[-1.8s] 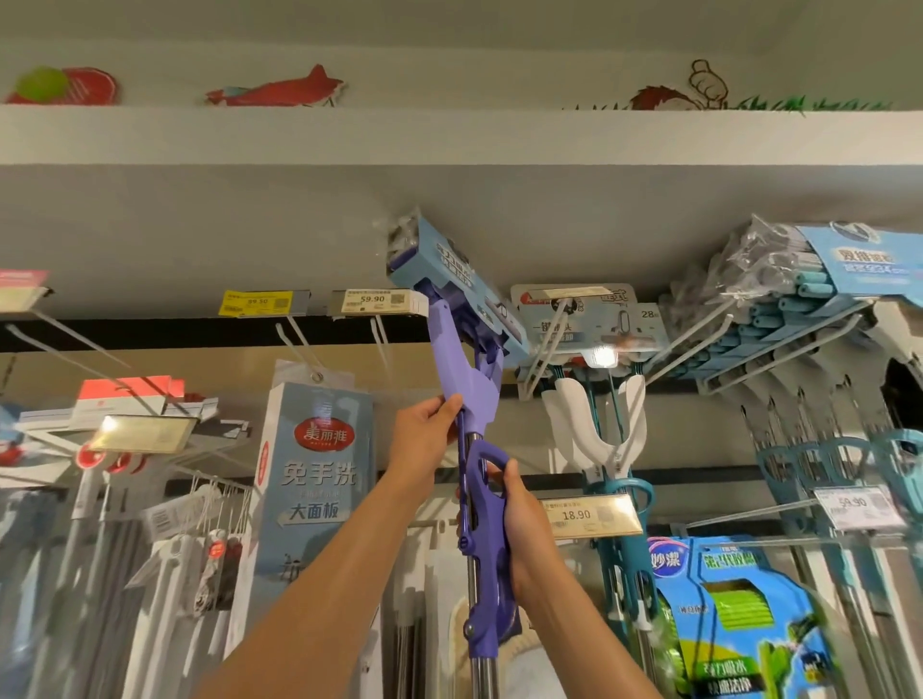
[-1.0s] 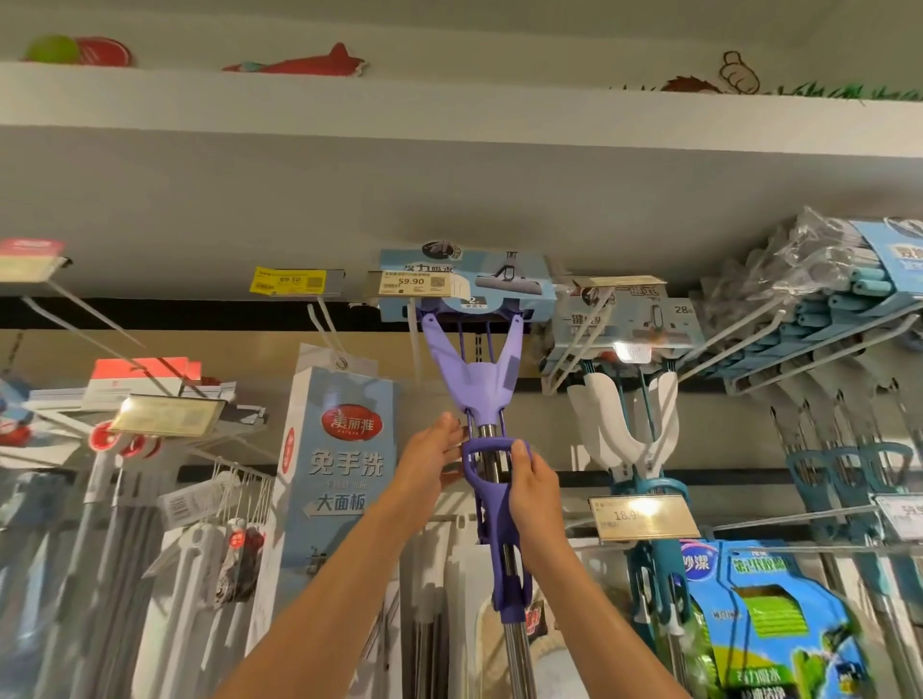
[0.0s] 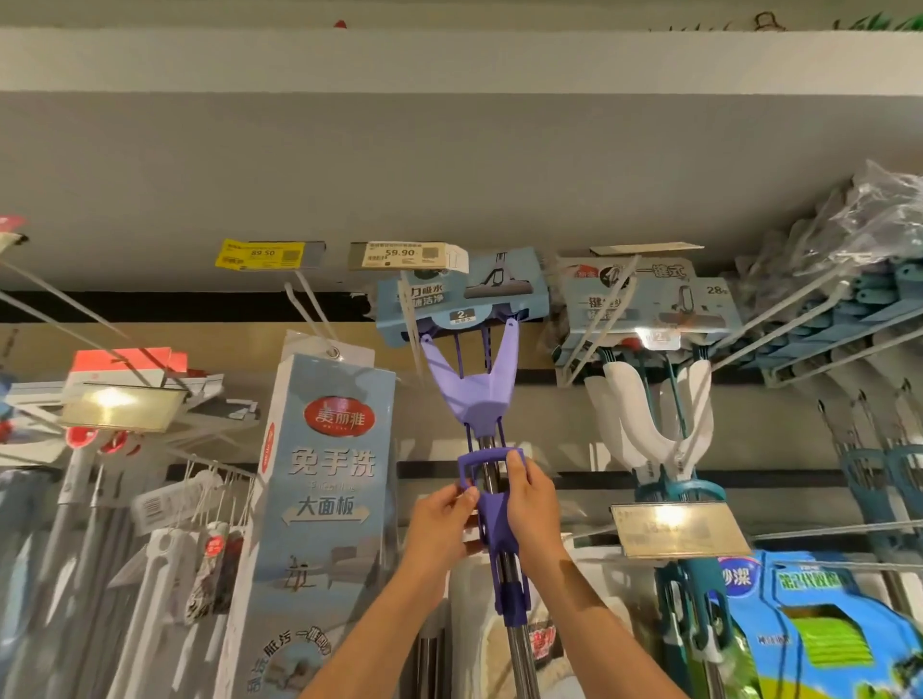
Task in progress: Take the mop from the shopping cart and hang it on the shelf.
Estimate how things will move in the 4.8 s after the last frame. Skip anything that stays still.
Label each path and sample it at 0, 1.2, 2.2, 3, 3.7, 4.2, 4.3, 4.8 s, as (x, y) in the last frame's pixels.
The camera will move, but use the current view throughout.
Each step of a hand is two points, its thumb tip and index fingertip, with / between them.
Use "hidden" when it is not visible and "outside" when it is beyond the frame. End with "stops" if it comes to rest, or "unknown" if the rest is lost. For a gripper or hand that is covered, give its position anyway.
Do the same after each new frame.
purple sponge mop with steel pole: (490, 483) (492, 493) (488, 480) (492, 499) (489, 512) (485, 521) (481, 533) (481, 533)
left hand: (474, 491)/(489, 493) (470, 497)/(482, 492) (465, 471)/(473, 463) (471, 495)/(483, 489) (450, 495)/(465, 501) (451, 515)/(468, 521) (454, 517)/(477, 527) (504, 560)/(522, 526)
right hand: (511, 455)/(492, 467) (501, 468)/(482, 477) (500, 451)/(479, 462) (504, 475)/(483, 482) (501, 487)/(482, 508) (514, 512)/(499, 518) (519, 515)/(510, 511) (625, 554)/(607, 522)

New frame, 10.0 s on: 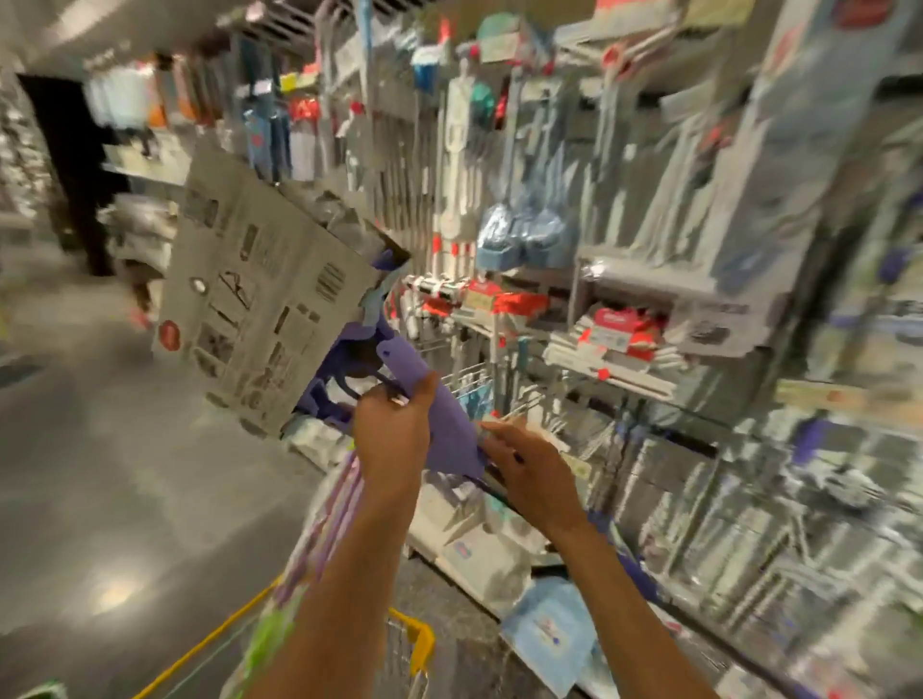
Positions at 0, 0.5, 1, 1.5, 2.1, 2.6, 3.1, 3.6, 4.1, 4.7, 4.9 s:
purple sponge mop with steel pole: (555, 526) (706, 536) (862, 494) outside outside outside outside outside outside outside outside
left hand: (426, 369)/(417, 400) (677, 356)/(635, 384) (787, 362)/(784, 369) outside outside outside outside outside outside outside outside
right hand: (484, 437)/(474, 434) (673, 464)/(686, 499) (876, 426)/(888, 467) outside outside outside outside outside outside outside outside

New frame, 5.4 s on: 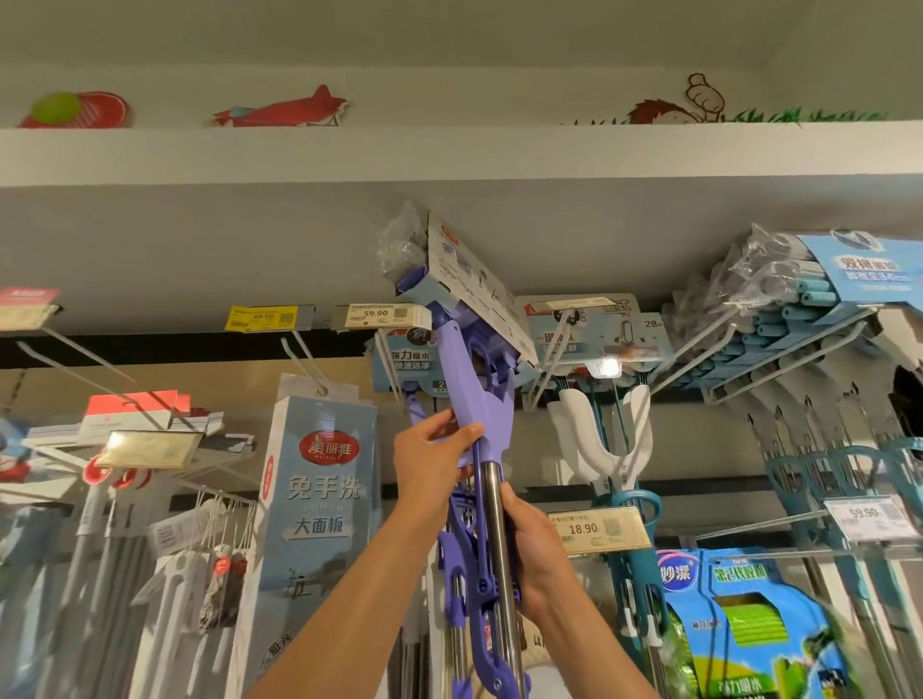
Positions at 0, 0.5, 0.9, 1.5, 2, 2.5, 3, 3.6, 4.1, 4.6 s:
purple sponge mop with steel pole: (495, 512) (469, 511) (463, 497) (466, 512) (456, 513) (456, 520) (456, 541) stops
left hand: (479, 429)/(462, 410) (443, 441)/(440, 429) (425, 428)/(437, 432) (417, 446)/(435, 446) (419, 471)/(434, 472) (418, 491)/(427, 492) (402, 500)/(414, 495) (336, 684)/(324, 604) outside unknown
right hand: (493, 482)/(465, 496) (465, 480)/(449, 503) (457, 465)/(448, 487) (459, 487)/(454, 510) (453, 500)/(440, 521) (458, 503)/(448, 500) (458, 511)/(460, 492) (410, 666)/(427, 612) outside unknown

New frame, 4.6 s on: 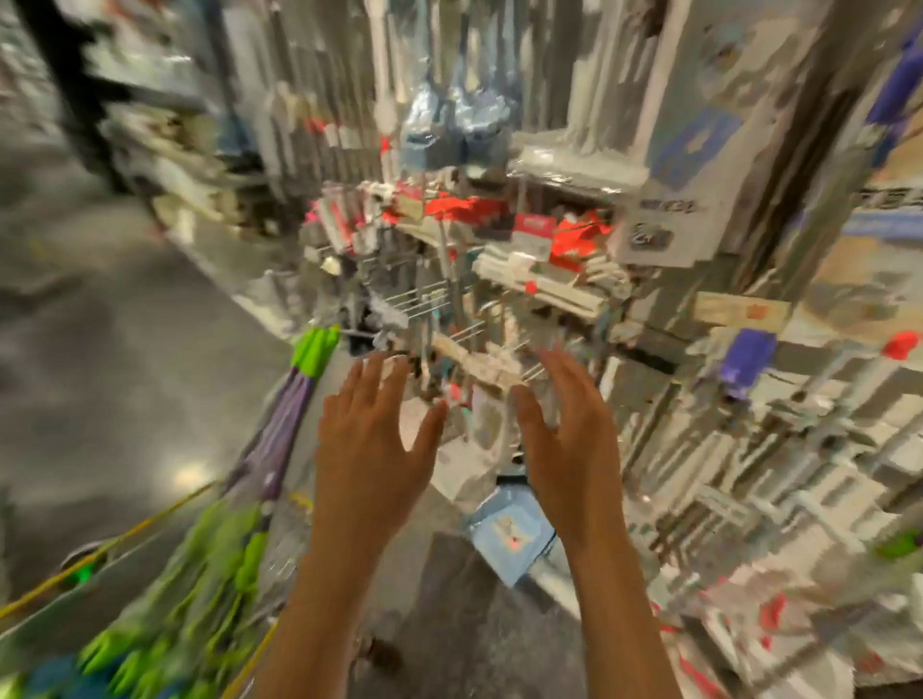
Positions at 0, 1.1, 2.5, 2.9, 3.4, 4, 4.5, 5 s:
green and purple mop with blue packaging: hidden (35, 698) (249, 592) (220, 575) (157, 538) (13, 482) outside (58, 616)
left hand: (442, 401)/(403, 360) outside (179, 653)/(229, 634) (155, 641)/(199, 615) (80, 610)/(139, 579) outside outside outside
right hand: (514, 381)/(532, 343) (35, 641)/(74, 590) (216, 626)/(222, 620) (178, 614)/(188, 603) (110, 575)/(123, 559) outside outside (51, 576)/(67, 580)

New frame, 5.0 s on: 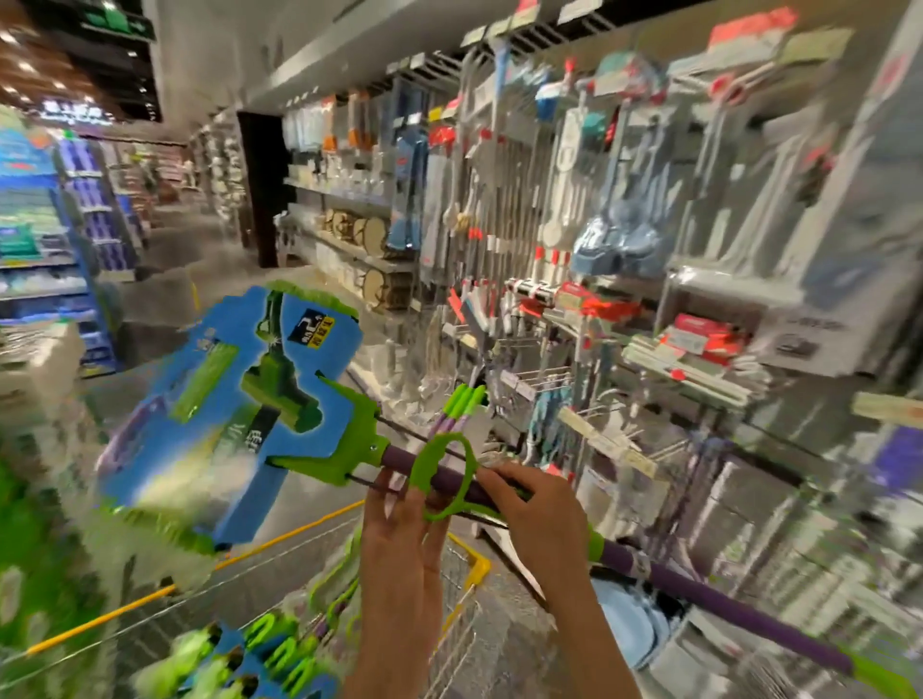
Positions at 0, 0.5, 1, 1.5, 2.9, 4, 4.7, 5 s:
green and purple mop with blue packaging: (483, 493) (808, 662) outside outside outside outside outside outside
left hand: (414, 486)/(396, 455) (767, 630)/(732, 570) outside outside outside outside outside outside
right hand: (477, 469)/(475, 477) (821, 650)/(846, 669) outside outside outside outside outside outside

